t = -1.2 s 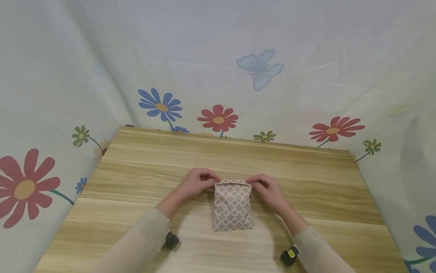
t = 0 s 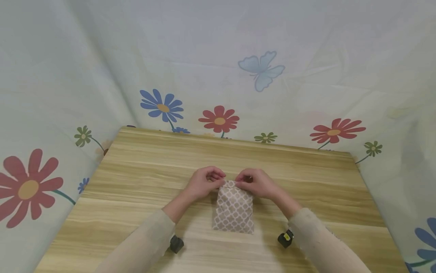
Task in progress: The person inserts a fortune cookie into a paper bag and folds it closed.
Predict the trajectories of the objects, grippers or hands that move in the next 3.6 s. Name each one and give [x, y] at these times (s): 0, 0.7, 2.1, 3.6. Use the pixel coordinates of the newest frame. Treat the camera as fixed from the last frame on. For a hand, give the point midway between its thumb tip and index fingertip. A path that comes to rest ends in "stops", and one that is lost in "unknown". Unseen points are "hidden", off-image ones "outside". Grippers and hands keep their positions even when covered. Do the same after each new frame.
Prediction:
right hand: [231, 182] [227, 182] [239, 186] [243, 181]

